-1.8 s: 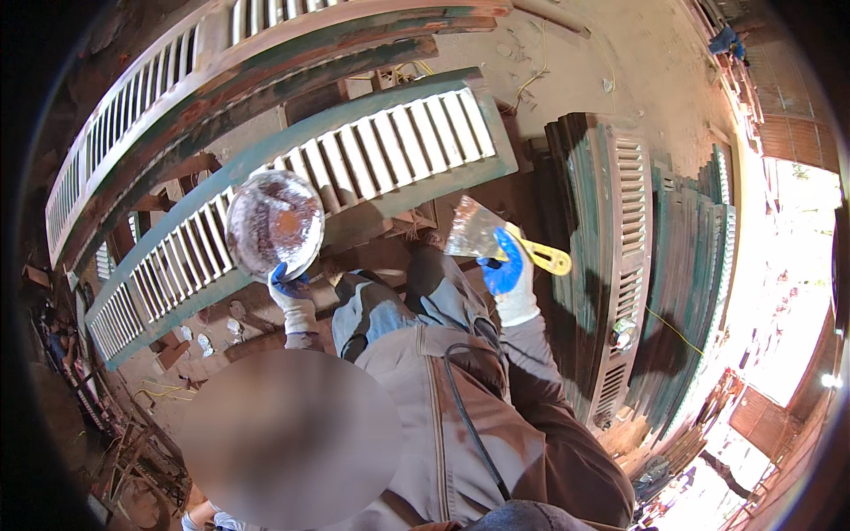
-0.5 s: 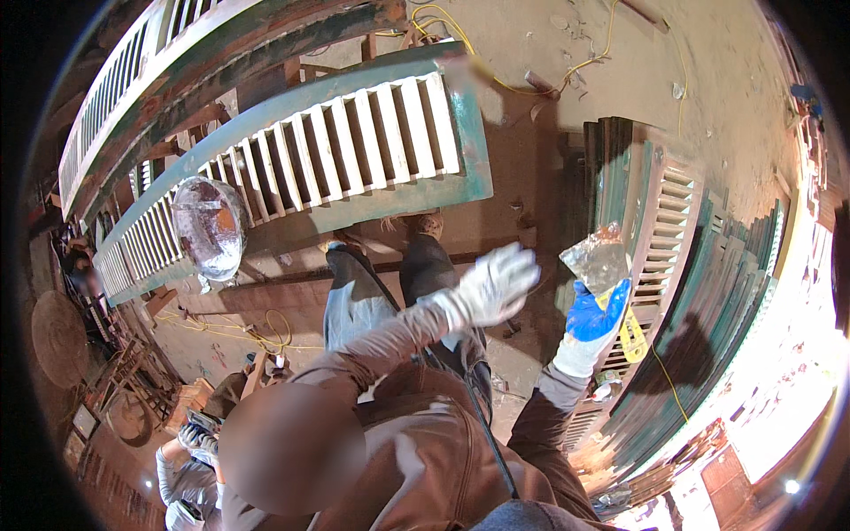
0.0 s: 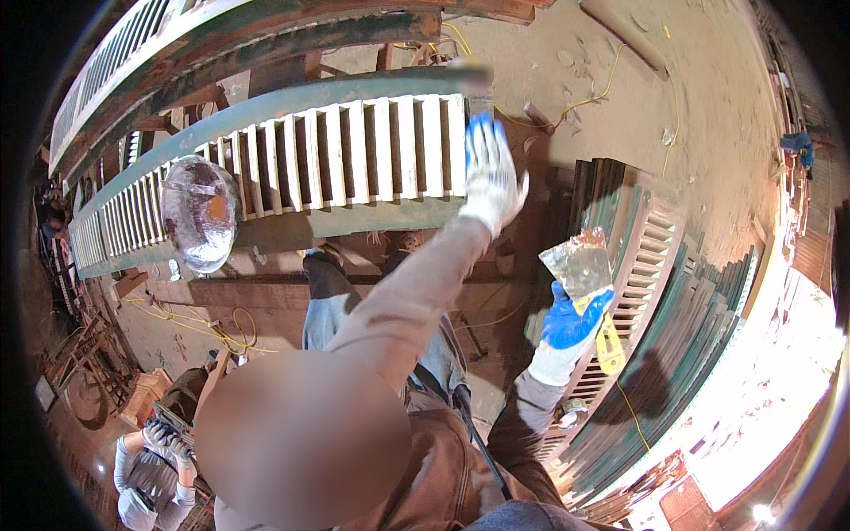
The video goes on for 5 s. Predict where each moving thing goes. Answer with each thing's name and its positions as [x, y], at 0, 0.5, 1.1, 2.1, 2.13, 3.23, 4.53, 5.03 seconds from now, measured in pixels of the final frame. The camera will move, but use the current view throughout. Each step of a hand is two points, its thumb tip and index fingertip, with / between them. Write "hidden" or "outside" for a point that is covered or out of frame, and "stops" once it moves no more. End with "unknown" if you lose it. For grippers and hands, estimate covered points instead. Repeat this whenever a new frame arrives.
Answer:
round metal bowl of reddish-brown putty: [199, 214] [199, 214] [199, 214] [199, 214] [199, 214] [199, 214] [178, 382] [183, 383]
putty knife with yellow handle: [594, 300] [547, 153] [530, 143] [524, 182] [529, 192] [527, 221] [318, 219] [272, 171]
left hand: [526, 174]/[492, 127] [336, 229]/[298, 216] [296, 183]/[276, 193] [298, 186]/[275, 197] [296, 187]/[273, 198] [315, 169]/[274, 186] [206, 403]/[206, 398] [223, 405]/[221, 398]
right hand: [608, 298]/[603, 267] [528, 138]/[531, 117] [523, 136]/[516, 117] [520, 174]/[505, 153] [523, 187]/[508, 167] [517, 209]/[508, 191] [295, 207]/[308, 181] [256, 150]/[257, 142]

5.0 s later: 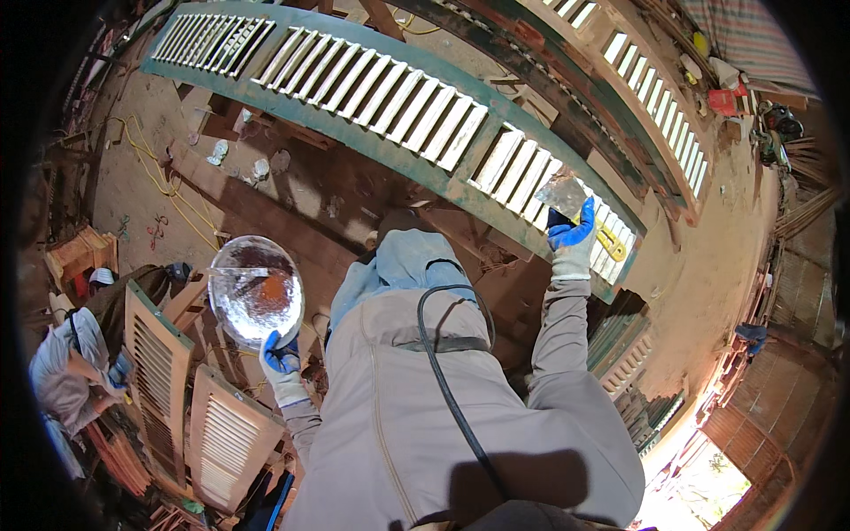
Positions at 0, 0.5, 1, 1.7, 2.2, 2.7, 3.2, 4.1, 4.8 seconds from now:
round metal bowl of reddish-brown putty: [256, 292] [253, 248] [216, 251] [143, 227] [143, 184] [187, 49] [191, 34] stops
putty knife with yellow handle: [584, 216] [568, 181] [499, 106] [320, 82] [342, 38] [361, 33] [368, 116] [403, 28] [256, 17]
left hand: [274, 340]/[274, 330] [273, 304]/[270, 287] [253, 295]/[255, 279] [171, 267]/[174, 255] [165, 233]/[170, 221] [185, 88]/[190, 85] [291, 2]/outside [314, 30]/[307, 12] [208, 139]/[210, 151]
right hand: [590, 200]/[581, 189] [569, 163]/[559, 157] [490, 93]/[483, 90] [312, 73]/[311, 72] [334, 34]/[336, 29] [358, 24]/[357, 24] [374, 98]/[379, 104] [395, 25]/[404, 20] [252, 21]/[245, 13]

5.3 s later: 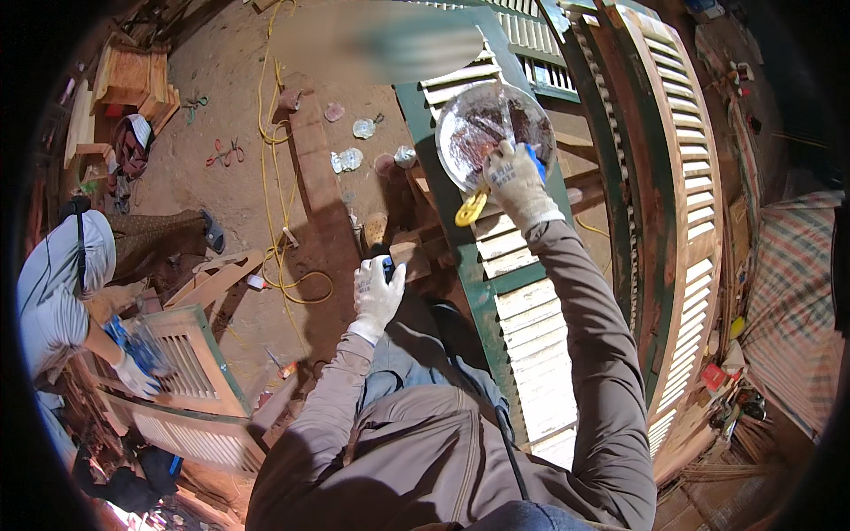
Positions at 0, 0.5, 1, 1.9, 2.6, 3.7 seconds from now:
putty knife with yellow handle: [489, 179] [577, 156] [610, 293] [578, 297] [601, 287] [585, 141]
left hand: [403, 269]/[386, 260] [394, 264]/[379, 253] [403, 267]/[379, 248] [386, 262]/[364, 246] [395, 267]/[369, 249] [452, 165]/[446, 140]
right hand: [497, 183]/[497, 170] [557, 157]/[550, 145] [595, 278]/[597, 262] [571, 289]/[569, 275] [593, 273]/[593, 257] [563, 147]/[557, 134]

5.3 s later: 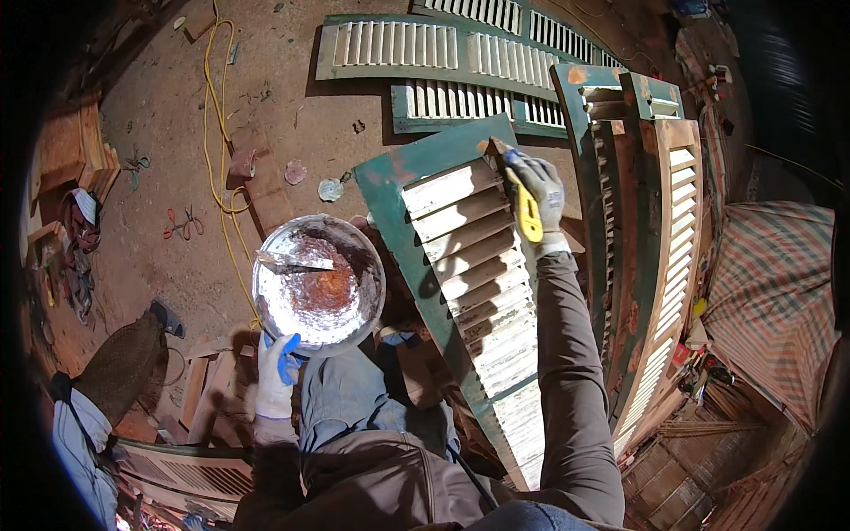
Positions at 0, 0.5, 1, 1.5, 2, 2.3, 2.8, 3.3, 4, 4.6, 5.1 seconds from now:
round metal bowl of reddish-brown putty: [319, 285] [309, 280] [310, 275] [313, 275] [307, 279] [299, 278] [294, 273] [284, 272] [285, 273] [350, 320] [612, 375]
putty knife with yellow handle: [515, 190] [495, 191] [523, 194] [518, 189] [422, 214] [420, 223] [385, 234] [379, 271] [352, 256] [473, 403] [515, 470]
left hand: [289, 335]/[285, 314] [282, 329]/[276, 308] [283, 328]/[275, 306] [284, 325]/[278, 304] [283, 329]/[275, 308] [279, 329]/[272, 306] [274, 327]/[267, 305] [267, 325]/[260, 303] [262, 327]/[254, 305] [293, 355]/[285, 321] [575, 361]/[573, 363]
right hand: [509, 177]/[508, 158] [492, 176]/[486, 155] [513, 179]/[512, 162] [510, 177]/[506, 160] [415, 201]/[408, 178] [413, 206]/[411, 183] [392, 222]/[381, 193] [376, 248]/[368, 220] [356, 254]/[363, 223] [466, 392]/[483, 369] [522, 465]/[529, 453]

